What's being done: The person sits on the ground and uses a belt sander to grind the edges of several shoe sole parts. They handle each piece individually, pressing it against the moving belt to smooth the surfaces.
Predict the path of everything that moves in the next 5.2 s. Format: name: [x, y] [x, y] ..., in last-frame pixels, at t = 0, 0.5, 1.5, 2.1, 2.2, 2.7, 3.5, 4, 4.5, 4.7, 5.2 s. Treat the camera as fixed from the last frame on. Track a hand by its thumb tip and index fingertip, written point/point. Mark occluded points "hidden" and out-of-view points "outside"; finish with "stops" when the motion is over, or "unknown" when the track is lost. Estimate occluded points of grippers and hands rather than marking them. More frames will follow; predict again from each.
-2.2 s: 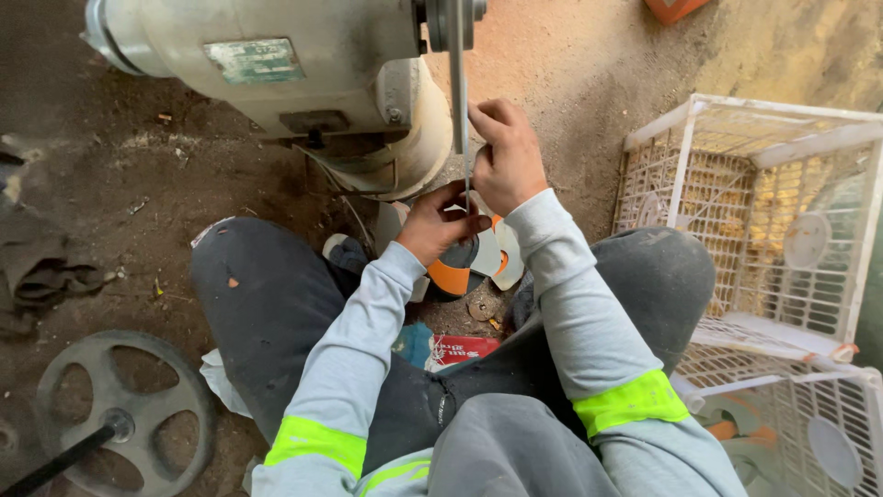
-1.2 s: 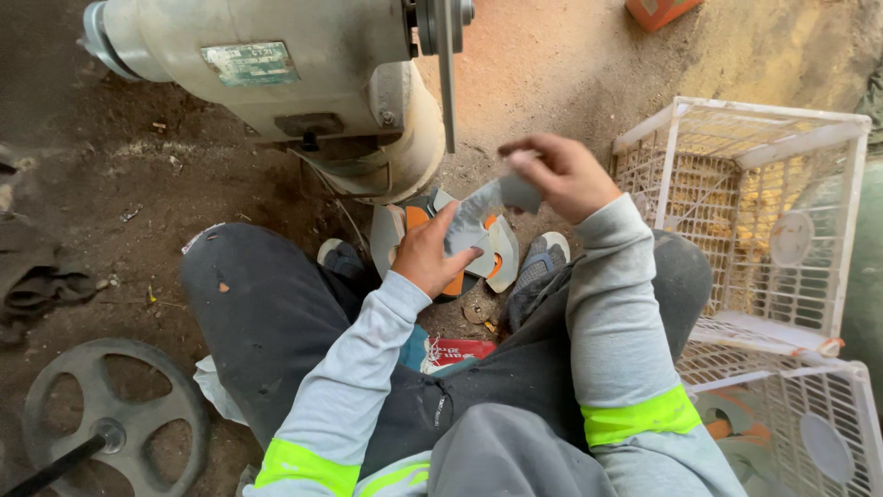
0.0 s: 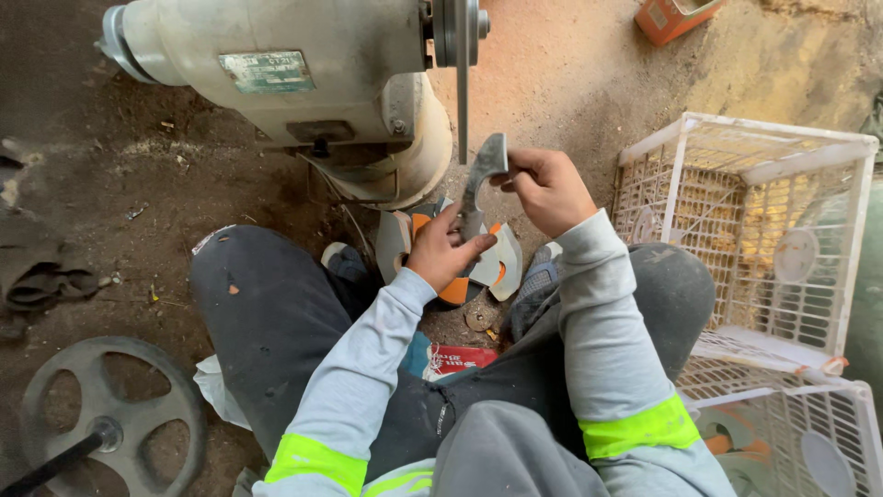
light gray curved sole piece: [476, 182] [473, 170] [459, 196] [478, 225] [495, 203] [476, 157] [488, 183] [484, 130] [489, 207] [498, 205] [485, 150]
left hand: [490, 239]/[471, 202] [480, 206]/[484, 204] [478, 244]/[466, 209] [454, 240]/[442, 180] [465, 233]/[433, 175] [493, 230]/[488, 198] [470, 245]/[466, 201] [487, 191]/[483, 194] [455, 259]/[449, 223] [466, 255]/[456, 219] [486, 215]/[483, 200]
right hand: [517, 175]/[488, 162] [494, 157]/[471, 119] [512, 183]/[478, 167] [508, 216]/[497, 201] [514, 202]/[511, 190] [494, 167]/[482, 137] [529, 188]/[502, 166] [492, 137]/[467, 89] [514, 217]/[487, 206] [524, 200]/[495, 187] [493, 166]/[469, 110]

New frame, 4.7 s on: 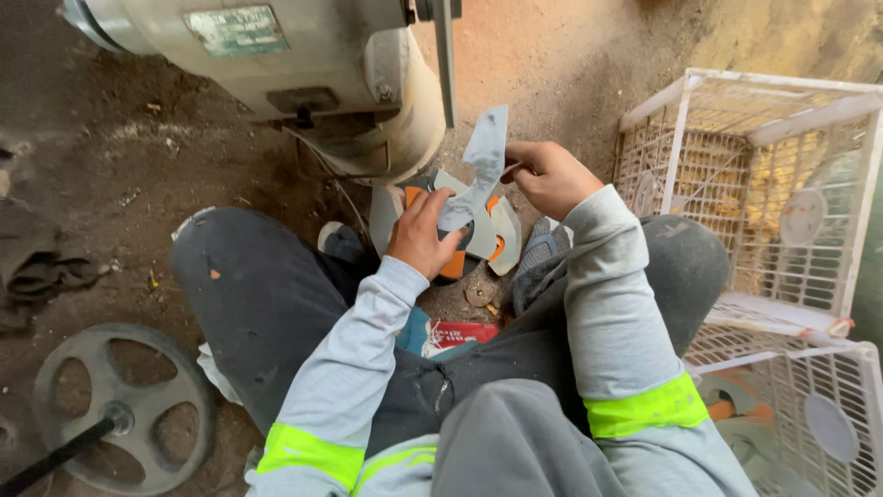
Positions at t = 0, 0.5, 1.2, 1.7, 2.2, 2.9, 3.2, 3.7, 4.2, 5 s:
light gray curved sole piece: [483, 173] [471, 88] [473, 208] [505, 203] stops
orange curved sole piece: [450, 262] [450, 262] [450, 262] [414, 231] [416, 220] [478, 218] [481, 157] [477, 110] [490, 163] [470, 151]
left hand: [461, 232]/[449, 195] [478, 189]/[475, 174] [460, 260]/[441, 212] [424, 228]/[407, 194] [421, 221]/[405, 190] [466, 237]/[483, 240] [481, 221]/[485, 197] [476, 173]/[479, 179] [466, 221]/[452, 181] [474, 214]/[467, 182]
right hand: [518, 171]/[487, 159] [484, 136]/[456, 77] [493, 183]/[489, 164] [496, 190]/[491, 177] [440, 256]/[443, 245] [512, 172]/[503, 172] [488, 124]/[490, 99] [489, 99]/[465, 64] [518, 144]/[491, 129] [497, 136]/[470, 117]

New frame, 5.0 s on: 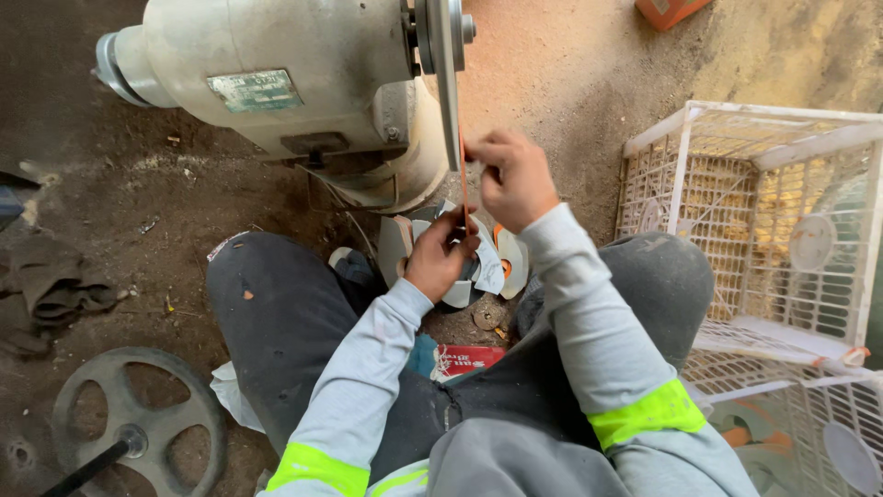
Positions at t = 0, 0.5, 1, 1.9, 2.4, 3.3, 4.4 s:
orange curved sole piece: [465, 186] [468, 155] [467, 169] [465, 147] [500, 219] [466, 141] [468, 147]
left hand: [475, 239]/[468, 207] [477, 202]/[480, 196] [472, 225]/[477, 220] [473, 203]/[476, 204] [522, 289]/[503, 257] [494, 204]/[486, 180] [493, 209]/[492, 186]
right hand: [496, 165]/[469, 147] [491, 142]/[465, 108] [490, 165]/[463, 128] [489, 152]/[461, 98] [508, 247]/[496, 191] [499, 141]/[468, 98] [490, 138]/[465, 114]

